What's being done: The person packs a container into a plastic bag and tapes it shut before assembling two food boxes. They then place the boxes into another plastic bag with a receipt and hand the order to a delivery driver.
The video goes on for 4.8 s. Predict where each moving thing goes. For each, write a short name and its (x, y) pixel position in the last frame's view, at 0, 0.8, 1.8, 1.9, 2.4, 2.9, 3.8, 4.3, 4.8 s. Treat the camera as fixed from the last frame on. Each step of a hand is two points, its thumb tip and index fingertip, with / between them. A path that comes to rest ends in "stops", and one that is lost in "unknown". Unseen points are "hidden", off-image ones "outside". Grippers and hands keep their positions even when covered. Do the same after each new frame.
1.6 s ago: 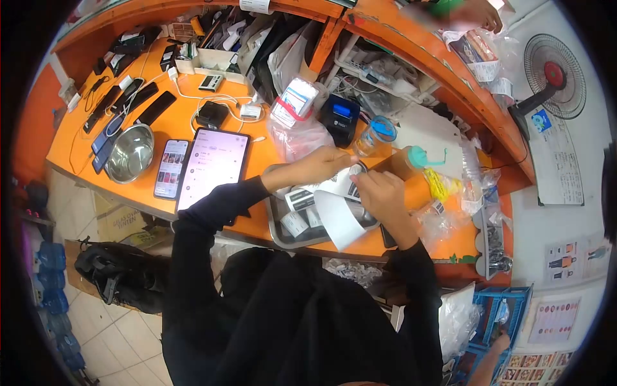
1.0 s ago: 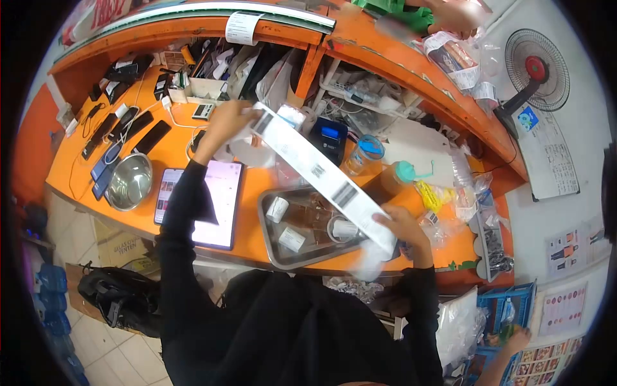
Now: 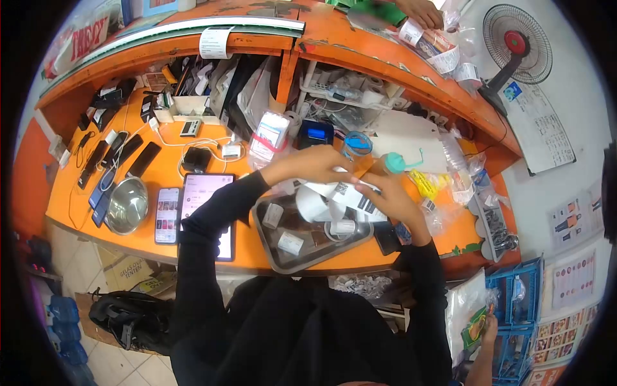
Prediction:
clear plastic bag with packed order and receipt: (431, 46) (431, 46) (428, 43) (425, 42) (422, 44) (458, 48) (480, 71) (493, 33) (495, 21)
bunch of white printed receipts: (339, 200) (342, 206) (376, 163) (372, 164) (345, 178) (329, 189) (312, 215) (288, 217) (293, 216)
left hand: (353, 182)/(345, 179) (345, 171)/(331, 173) (382, 146)/(376, 146) (377, 145)/(371, 149) (344, 159)/(340, 165) (327, 169)/(327, 174) (314, 193)/(313, 200) (285, 194)/(288, 198) (287, 192)/(290, 198)
right hand: (359, 188)/(360, 184) (370, 194)/(378, 195) (436, 17)/(445, 29) (437, 16)/(448, 29) (434, 24)/(436, 30) (487, 27)/(485, 33) (510, 38)/(503, 43) (528, 15)/(520, 13) (533, 10)/(525, 7)

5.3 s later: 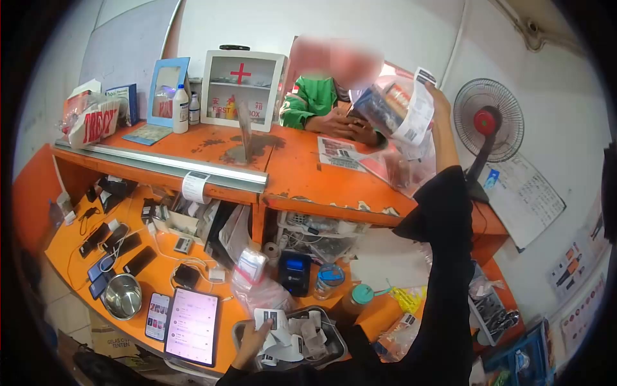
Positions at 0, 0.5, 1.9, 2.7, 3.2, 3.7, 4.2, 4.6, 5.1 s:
clear plastic bag with packed order and receipt: (397, 114) (363, 161) (368, 166) (368, 166) hidden hidden hidden hidden hidden
bunch of white printed receipts: (276, 335) (283, 338) (369, 348) outside hidden hidden hidden hidden hidden
left hand: (269, 322)/(272, 324) (277, 325)/(280, 328) (376, 339)/(370, 338) outside unknown
right hand: (427, 81)/(423, 86) (389, 134)/(388, 145) (402, 334)/(406, 311) outside unknown

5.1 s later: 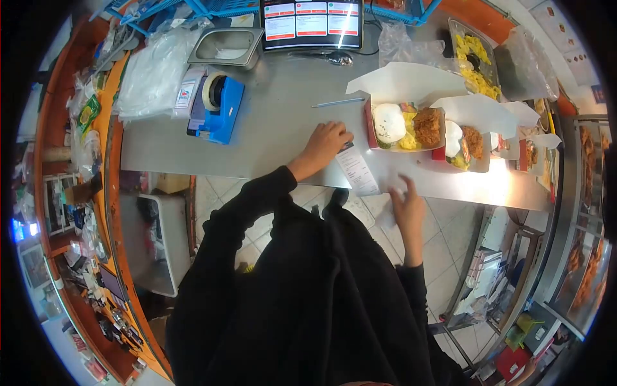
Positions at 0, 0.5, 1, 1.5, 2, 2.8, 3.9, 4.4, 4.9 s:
bunch of white printed receipts: (389, 212) (387, 178) (391, 191) (385, 183) (390, 196) (507, 143) (526, 180) (510, 189) (524, 186)
white receipt with QR code: (357, 169) (364, 157) (354, 146) (354, 146) (354, 146) (354, 146) (354, 146) hidden hidden
left hand: (344, 151)/(348, 139) (354, 162)/(355, 138) (383, 192)/(381, 173) (374, 176)/(374, 166) (388, 193)/(390, 167) (503, 164)/(504, 161) (529, 164)/(538, 155) (527, 174)/(526, 172) (517, 238)/(518, 231)
right hand: (391, 187)/(401, 177) (391, 146)/(393, 145) (398, 175)/(401, 171) (403, 174)/(401, 169) (415, 178)/(410, 173) (494, 197)/(494, 185) (525, 188)/(534, 181) (510, 193)/(508, 180) (496, 203)/(499, 204)

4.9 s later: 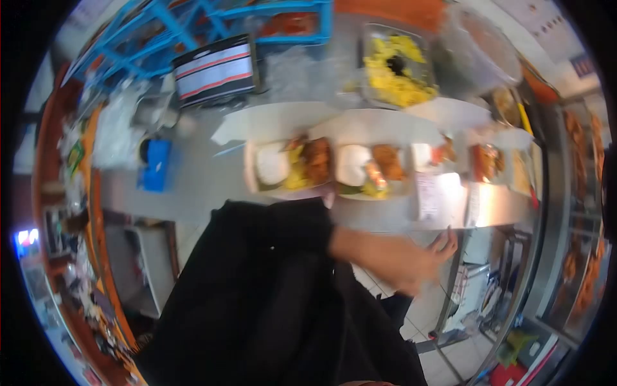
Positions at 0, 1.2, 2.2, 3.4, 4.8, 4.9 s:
white receipt with QR code: hidden (243, 170) (242, 170) (223, 165) (216, 171) (216, 170)
pen: (228, 150) (225, 145) (170, 184) (192, 193) (208, 170) (195, 118)
left hand: (413, 292)/(420, 282) (184, 191)/(178, 165) (187, 197)/(179, 162) stops
right hand: (436, 230)/(442, 230) (232, 153)/(238, 143) (173, 172)/(184, 162) (189, 179)/(193, 187) (204, 164)/(218, 167) (212, 172)/(230, 170)

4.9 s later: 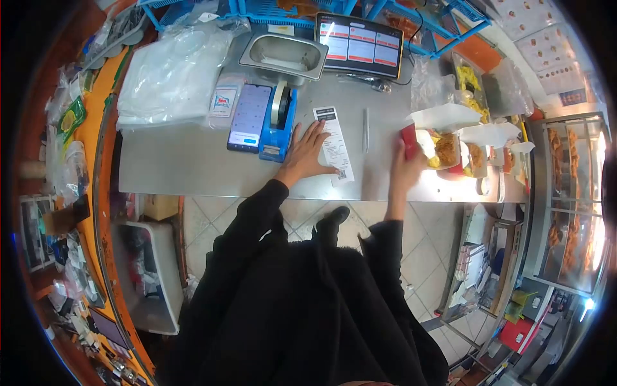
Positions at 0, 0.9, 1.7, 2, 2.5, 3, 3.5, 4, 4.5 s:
white receipt with QR code: (334, 145) hidden (319, 115) stops
red and white food box with rice, egg and chicken: (432, 148) (341, 159) (361, 158) (365, 150) (362, 156) (356, 164) (356, 165) (354, 169) (362, 135)
left hand: (335, 172)/(327, 132) (321, 119)/(317, 111) (334, 122)/(332, 115) (337, 120)/(335, 112) (334, 119)/(341, 114) (329, 144)/(338, 114) (326, 169)/(327, 141) (327, 194)/(332, 171) (341, 164)/(349, 154)
right hand: (400, 143)/(413, 144) (396, 124)/(404, 119) (358, 72)/(354, 63) (352, 68)/(347, 58) (401, 124)/(398, 120) (396, 142)/(393, 123) (384, 163)/(383, 148) (375, 202)/(375, 178) (325, 175)/(322, 160)

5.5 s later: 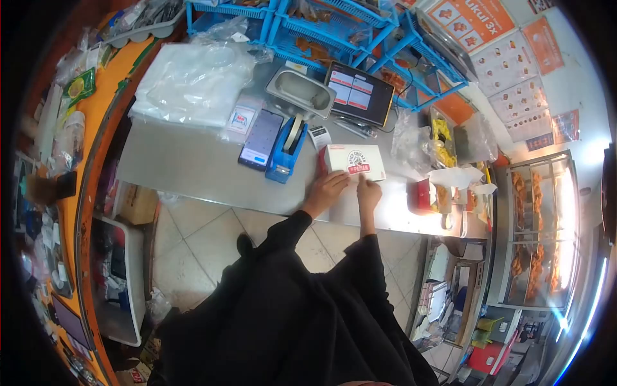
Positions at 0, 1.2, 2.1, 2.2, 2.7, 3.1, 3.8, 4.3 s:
red and white food box with rice, egg and chicken: (353, 163) (356, 144) stops
red and white food box with rice, chicken and sauce sachet: (433, 197) (387, 197) (381, 200) (382, 200) (380, 202) (379, 204) (360, 189) (363, 185)
left hand: (343, 187)/(347, 180) (406, 165)/(403, 159) (398, 165)/(399, 161) (401, 169)/(405, 166) (382, 207)/(385, 189) (391, 222)/(392, 200) (359, 209)/(364, 201) (341, 213)/(351, 204)
right hand: (361, 174)/(360, 188) (434, 187)/(438, 185) (427, 170)/(426, 167) (427, 173)/(428, 169) (418, 200)/(417, 189) (418, 215)/(420, 199) (369, 211)/(367, 199) (290, 181)/(285, 190)

